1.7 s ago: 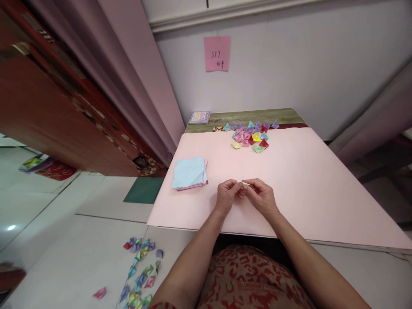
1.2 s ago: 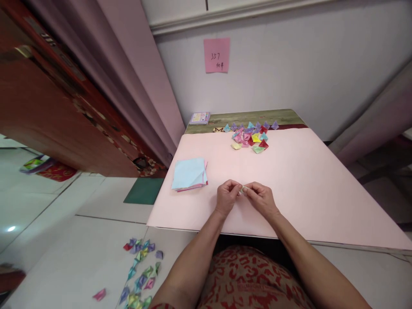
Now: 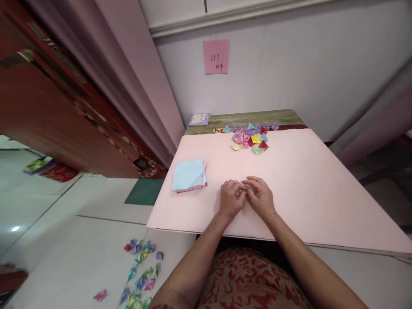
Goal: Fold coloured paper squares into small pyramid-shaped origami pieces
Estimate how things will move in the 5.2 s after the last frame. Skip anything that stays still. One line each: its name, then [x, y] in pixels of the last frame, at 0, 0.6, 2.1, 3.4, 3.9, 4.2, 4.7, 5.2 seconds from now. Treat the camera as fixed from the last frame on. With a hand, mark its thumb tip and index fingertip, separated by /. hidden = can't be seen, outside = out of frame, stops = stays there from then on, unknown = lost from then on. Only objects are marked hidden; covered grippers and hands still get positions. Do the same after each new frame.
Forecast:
left hand: [244, 193]/[246, 191] [234, 189]/[237, 189] [238, 191]/[243, 187] [235, 186]/[237, 185] stops
right hand: [248, 187]/[243, 183] [252, 185]/[250, 183] [249, 191]/[245, 186] [244, 187]/[244, 189] [244, 186]/[243, 189] [243, 186]/[242, 186] [248, 189]/[245, 190] [247, 188]/[247, 192]

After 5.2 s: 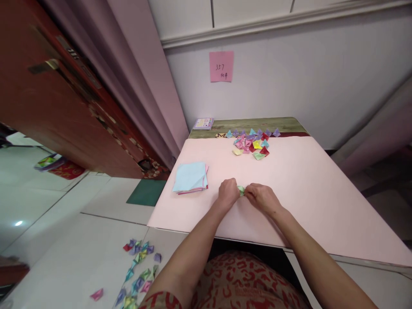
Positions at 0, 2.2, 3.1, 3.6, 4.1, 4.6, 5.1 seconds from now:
light green origami piece: [241, 191] outside outside outside outside hidden hidden
light blue paper square: [190, 176] [190, 176] [191, 176] [190, 173] [237, 182] [244, 182] [235, 183]
left hand: [236, 187]/[236, 187] outside/[330, 279] [199, 189]/[195, 186] [192, 184]/[193, 184] [223, 196]/[230, 199] [228, 185]/[214, 173] [231, 189]/[227, 180]
right hand: [247, 192]/[247, 196] [259, 174]/[257, 174] [257, 185]/[252, 186] [252, 188]/[251, 188] [246, 195]/[264, 174] [254, 192]/[252, 187] [263, 189]/[266, 175]

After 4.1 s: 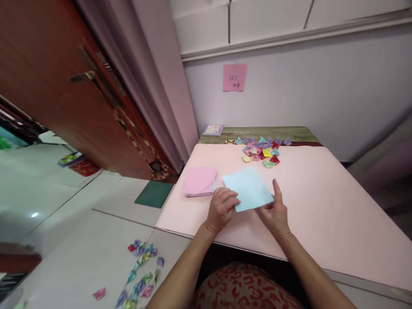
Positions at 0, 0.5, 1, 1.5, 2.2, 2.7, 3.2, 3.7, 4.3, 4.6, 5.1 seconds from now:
light blue paper square: [247, 189] [256, 188] [245, 189] [244, 189] [251, 194] [251, 202] [253, 187] [252, 181] [250, 178] [251, 176] [254, 177]
left hand: [233, 202]/[240, 205] [237, 191]/[224, 178] [241, 195]/[237, 186] [242, 196]/[239, 186] [238, 194]/[237, 185] [248, 200]/[246, 200] [250, 191]/[250, 191] [247, 180]/[249, 182] [249, 183]/[248, 186] [253, 186]/[251, 186] [256, 190]/[253, 189]
right hand: [256, 203]/[275, 183] [265, 200]/[262, 194] [274, 197]/[278, 183] [259, 198]/[263, 186] [256, 191]/[255, 192] [256, 191]/[257, 194] [256, 190]/[258, 188] unknown

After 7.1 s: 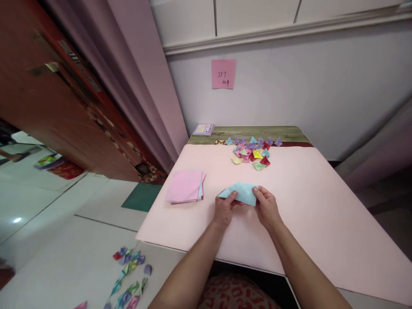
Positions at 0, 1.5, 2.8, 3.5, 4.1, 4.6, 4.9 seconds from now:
light blue paper square: [240, 193] [237, 196] [238, 199] [245, 187] [236, 199] [234, 210] [235, 209]
left hand: [237, 192]/[237, 192] [239, 192]/[237, 192] [243, 197]/[236, 201] [235, 192]/[232, 195] [242, 202]/[241, 202] [242, 212]/[243, 207] [242, 211]/[244, 211]
right hand: [254, 189]/[253, 193] [247, 193]/[245, 195] [246, 195]/[247, 199] [252, 191]/[252, 193] [250, 209]/[252, 200] [250, 213]/[246, 206] [249, 214]/[247, 205]

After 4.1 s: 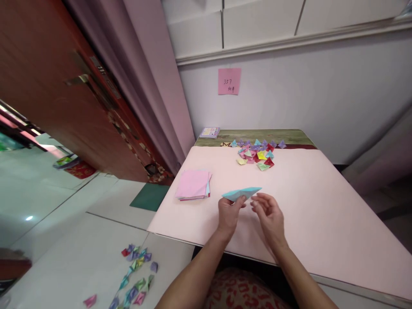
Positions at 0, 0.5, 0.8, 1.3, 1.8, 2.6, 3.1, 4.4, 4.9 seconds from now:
light blue paper square: [241, 194] [240, 202] [240, 201] [240, 203] [243, 198] [242, 201] [235, 198] [242, 183] [242, 184]
left hand: [247, 196]/[246, 197] [247, 204]/[248, 200] [247, 204]/[249, 204] [247, 209]/[250, 207] [249, 207]/[246, 202] [241, 210]/[241, 198] [244, 204]/[249, 207] [243, 187]/[239, 186] [243, 186]/[240, 188]
right hand: [254, 203]/[257, 196] [254, 205]/[251, 198] [254, 206]/[252, 197] [245, 208]/[245, 205] [251, 206]/[250, 205] [243, 213]/[236, 209] [245, 198]/[243, 194] [247, 186]/[247, 179] [248, 187]/[249, 189]

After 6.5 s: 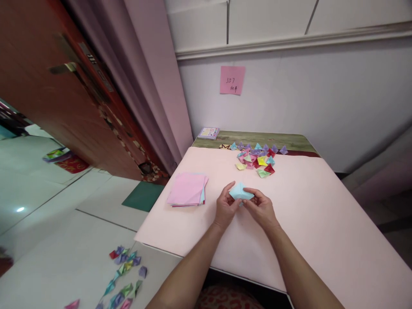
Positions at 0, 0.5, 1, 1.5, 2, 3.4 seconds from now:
light blue paper square: [240, 192] [241, 196] [242, 199] [241, 205] [242, 192] [241, 196]
left hand: [243, 200]/[235, 184] [241, 198]/[239, 195] [244, 199]/[243, 200] [241, 196]/[239, 202] [239, 195]/[237, 194] [237, 198]/[240, 190]
right hand: [244, 200]/[245, 191] [246, 198]/[245, 196] [245, 198]/[245, 200] [244, 200]/[246, 206] [247, 198]/[247, 190] [242, 204]/[242, 196]

